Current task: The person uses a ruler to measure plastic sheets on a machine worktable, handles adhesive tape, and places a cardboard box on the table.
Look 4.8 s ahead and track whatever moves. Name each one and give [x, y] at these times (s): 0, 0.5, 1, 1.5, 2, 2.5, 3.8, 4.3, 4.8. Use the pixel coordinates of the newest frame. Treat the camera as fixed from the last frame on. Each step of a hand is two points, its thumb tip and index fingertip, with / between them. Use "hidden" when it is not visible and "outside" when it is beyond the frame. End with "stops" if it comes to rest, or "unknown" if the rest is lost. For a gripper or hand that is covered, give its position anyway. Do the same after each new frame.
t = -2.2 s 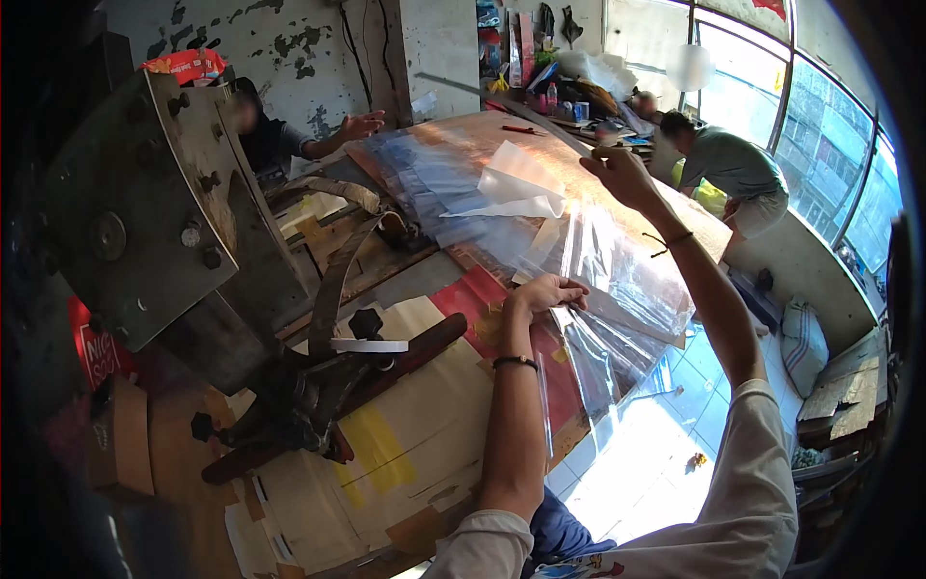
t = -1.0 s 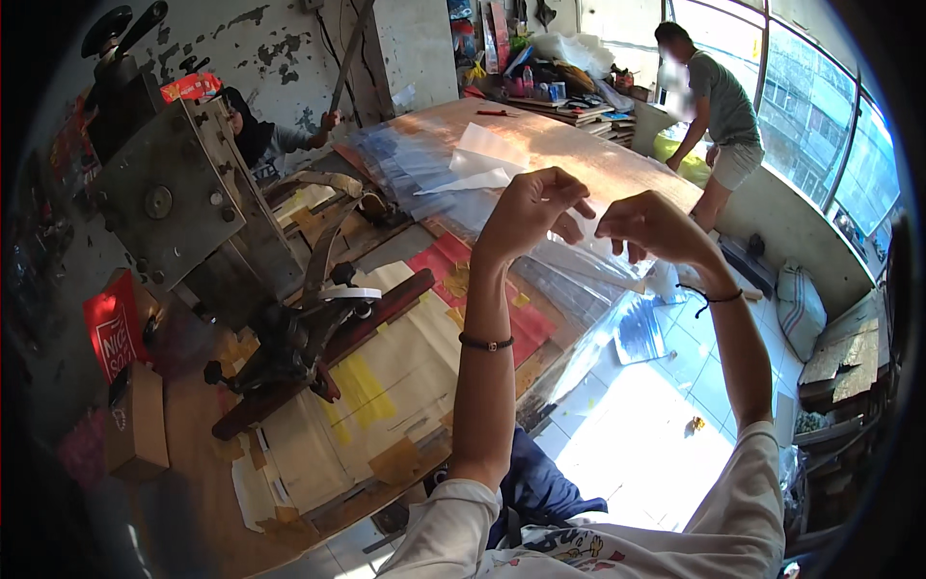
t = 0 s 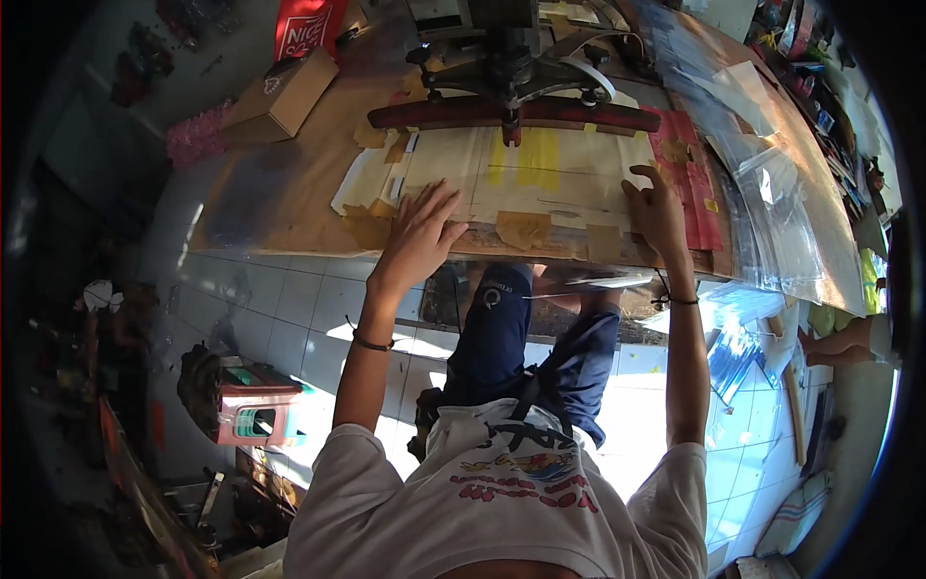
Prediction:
clear plastic sheet: [543, 232] [525, 201] [512, 193] [507, 179] [509, 174] [512, 174] [512, 175] stops
left hand: [463, 221]/[456, 189] [453, 198]/[441, 169] [427, 171]/[435, 156] [441, 174]/[433, 139] [442, 162]/[435, 130] [446, 155]/[433, 125] [454, 159]/[435, 139] [450, 164]/[433, 155] [451, 156]/[436, 150]
right hand: [629, 186]/[633, 174] [604, 190]/[606, 169] [580, 190]/[581, 163] [578, 166]/[577, 145] [577, 159]/[573, 140] [576, 157]/[574, 141] [587, 173]/[583, 156] [585, 180]/[584, 163] [576, 174]/[580, 151]

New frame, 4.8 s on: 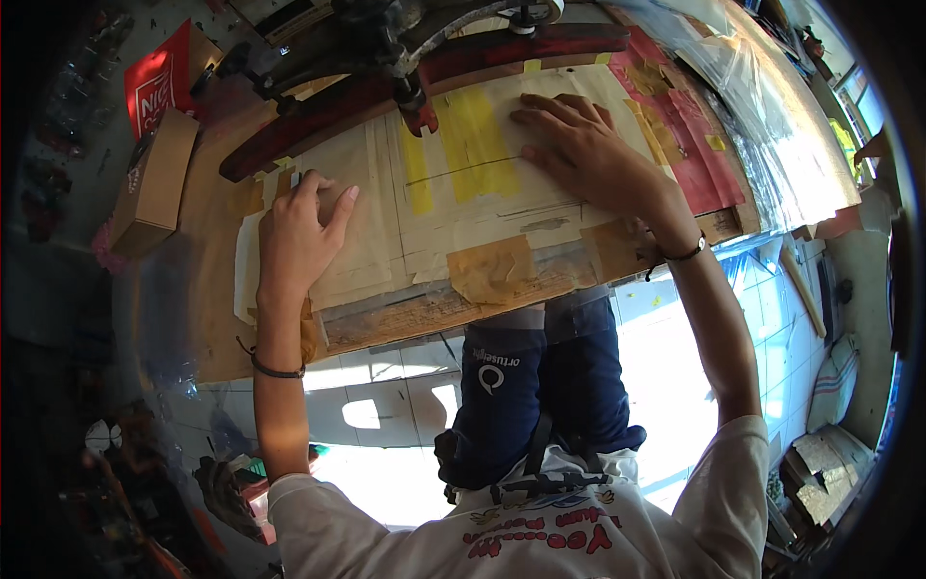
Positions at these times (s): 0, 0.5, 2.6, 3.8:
left hand: [350, 190]/[328, 187] [358, 210]/[326, 193] [327, 207]/[314, 189] [312, 280]/[288, 249]
right hand: [530, 153]/[523, 116] [529, 139]/[522, 94] [546, 135]/[547, 133] [558, 179]/[551, 150]

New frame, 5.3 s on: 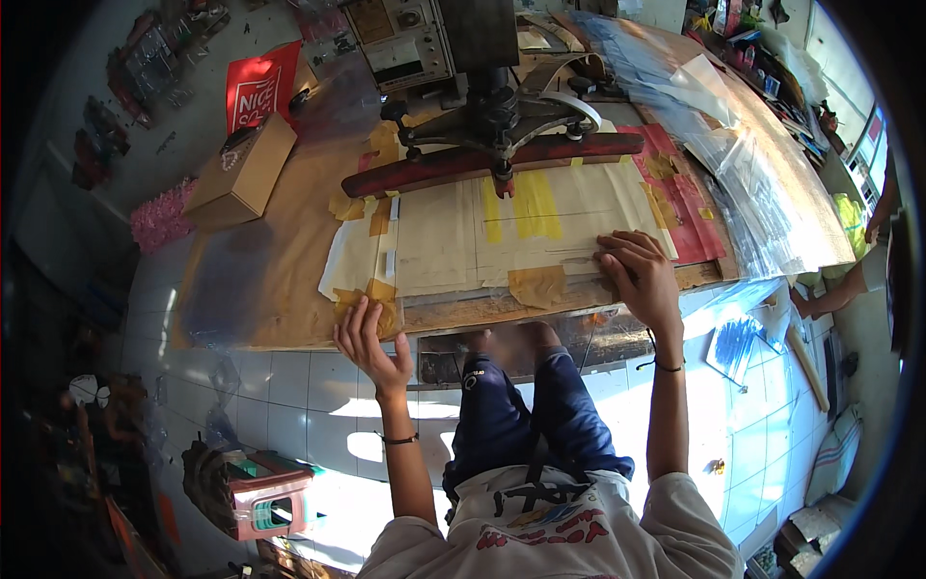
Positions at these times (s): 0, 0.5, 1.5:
clear plastic sheet: [514, 261] [513, 263] [495, 247]
right hand: [606, 257]/[606, 250] [606, 257]/[606, 251] [548, 228]/[552, 197]

